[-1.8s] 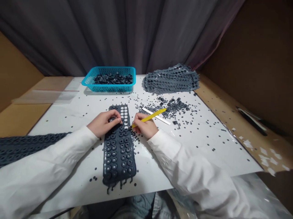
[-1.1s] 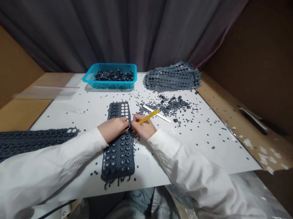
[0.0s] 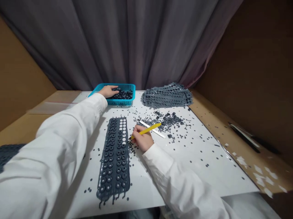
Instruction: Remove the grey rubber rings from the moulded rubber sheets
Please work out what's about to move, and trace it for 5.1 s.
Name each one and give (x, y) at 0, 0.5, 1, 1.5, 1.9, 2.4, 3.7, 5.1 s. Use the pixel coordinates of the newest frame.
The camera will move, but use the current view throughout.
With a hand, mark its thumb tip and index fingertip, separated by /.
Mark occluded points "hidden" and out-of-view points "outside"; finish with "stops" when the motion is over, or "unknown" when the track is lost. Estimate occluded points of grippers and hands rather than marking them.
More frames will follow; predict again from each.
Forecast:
yellow pry tool: (147, 130) (141, 133) (139, 135) (141, 135) (146, 140) (143, 143) (146, 146) (151, 158)
left hand: (119, 92)/(118, 89) (126, 138)/(124, 137) (125, 148)/(125, 149) (116, 133)/(116, 133) (121, 148)/(126, 149) unknown
right hand: (133, 134)/(135, 137) (129, 140)/(132, 144) (129, 140)/(133, 145) (130, 141)/(133, 146) (132, 146)/(135, 150) (131, 148)/(135, 152) (132, 153)/(136, 158) (135, 164)/(139, 172)

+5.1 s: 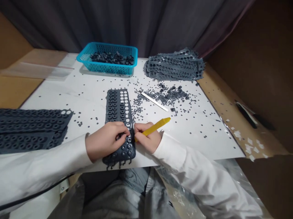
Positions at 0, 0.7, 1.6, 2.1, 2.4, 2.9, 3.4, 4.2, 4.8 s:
yellow pry tool: (154, 128) (154, 130) (155, 134) (157, 137) (156, 137) (164, 132) (162, 129) (166, 120) (168, 118)
grey moulded rubber sheet: (119, 125) (121, 125) (122, 124) (121, 124) (121, 124) (121, 126) (121, 126) (119, 127) (113, 103)
handful of grey rubber rings: hidden (111, 127) hidden hidden hidden (96, 90) hidden hidden hidden
left hand: (126, 136)/(130, 138) (123, 130)/(122, 131) (127, 139)/(128, 141) (131, 153)/(132, 154) (130, 152)/(132, 153) (111, 89)/(107, 90) (109, 50)/(106, 49) (112, 106)/(109, 96) (105, 74)/(106, 73)
right hand: (136, 133)/(140, 140) (136, 134)/(143, 139) (138, 140)/(143, 144) (137, 145)/(144, 149) (138, 145)/(145, 148) (142, 140)/(145, 145) (144, 131)/(144, 135) (148, 119)/(147, 122) (148, 116)/(148, 118)

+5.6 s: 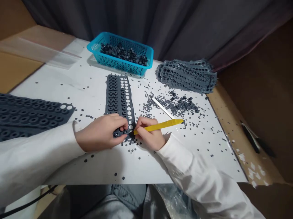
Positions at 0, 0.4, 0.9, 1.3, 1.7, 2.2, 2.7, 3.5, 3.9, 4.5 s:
handful of grey rubber rings: hidden hidden hidden hidden hidden hidden hidden (123, 119) (124, 122) (115, 122)
left hand: (125, 134)/(125, 132) (126, 135)/(124, 136) (127, 129)/(127, 131) (127, 129)/(126, 130) (126, 135)/(128, 132) (125, 134)/(123, 138) (125, 131)/(122, 137) (124, 116)/(126, 118) (124, 122)/(127, 119) (115, 123)/(119, 117)

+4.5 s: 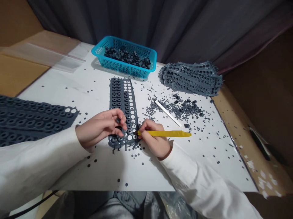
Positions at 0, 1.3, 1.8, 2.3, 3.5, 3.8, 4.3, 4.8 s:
yellow pry tool: (164, 134) (159, 129) (159, 130) (159, 130) (163, 134) (170, 129) (169, 139) (205, 116)
left hand: (119, 128)/(122, 121) (129, 130)/(129, 133) (130, 124)/(130, 127) (129, 122)/(129, 123) (126, 116)/(128, 122) (127, 116)/(129, 124) (131, 118)/(131, 130) (129, 128)/(133, 125)
right hand: (142, 131)/(142, 134) (139, 128)/(143, 135) (138, 128)/(143, 135) (139, 128)/(143, 135) (145, 122)/(143, 112) (146, 122)/(144, 116) (139, 128)/(138, 125) (174, 106)/(174, 107)

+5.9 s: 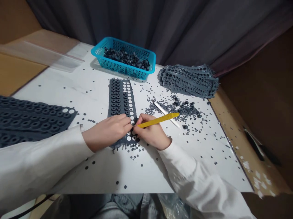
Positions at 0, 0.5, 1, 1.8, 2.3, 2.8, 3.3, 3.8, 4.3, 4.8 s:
handful of grey rubber rings: hidden hidden (126, 113) (118, 119) hidden hidden hidden hidden hidden (131, 106)
left hand: (127, 129)/(127, 134) (125, 108)/(124, 110) (125, 111)/(129, 113) (129, 120)/(130, 120) (129, 125)/(131, 125) (127, 109)/(128, 111) (128, 116)/(131, 114) (129, 120)/(130, 121) (129, 102)/(129, 104) (130, 104)/(131, 105)
right hand: (135, 128)/(139, 127) (135, 129)/(139, 128) (134, 122)/(139, 121) (140, 123)/(143, 123) (138, 122)/(142, 123) (138, 123)/(142, 124) (139, 118)/(142, 119) (139, 118)/(141, 120) (138, 118)/(141, 119) (140, 114)/(142, 115)

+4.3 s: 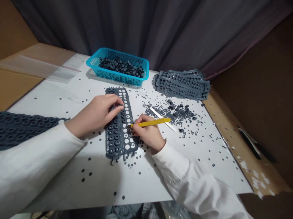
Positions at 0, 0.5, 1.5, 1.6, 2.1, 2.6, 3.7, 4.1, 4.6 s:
yellow pry tool: (151, 123) (152, 121) (150, 122) (150, 122) (144, 110) (144, 111) (144, 108) (143, 110) (147, 105)
left hand: (124, 111)/(124, 112) (125, 113)/(126, 114) (120, 63)/(118, 58) (120, 62)/(117, 52) (125, 123)/(126, 122) (124, 111)/(124, 113) (125, 118)/(130, 116) (123, 111)/(125, 112) (116, 101)/(119, 98)
right hand: (134, 125)/(137, 126) (135, 121)/(138, 122) (135, 121)/(136, 123) (135, 122)/(136, 123) (131, 118)/(134, 118) (133, 120)/(134, 119) (131, 115)/(133, 115) (131, 116)/(133, 116) (132, 109)/(135, 109)

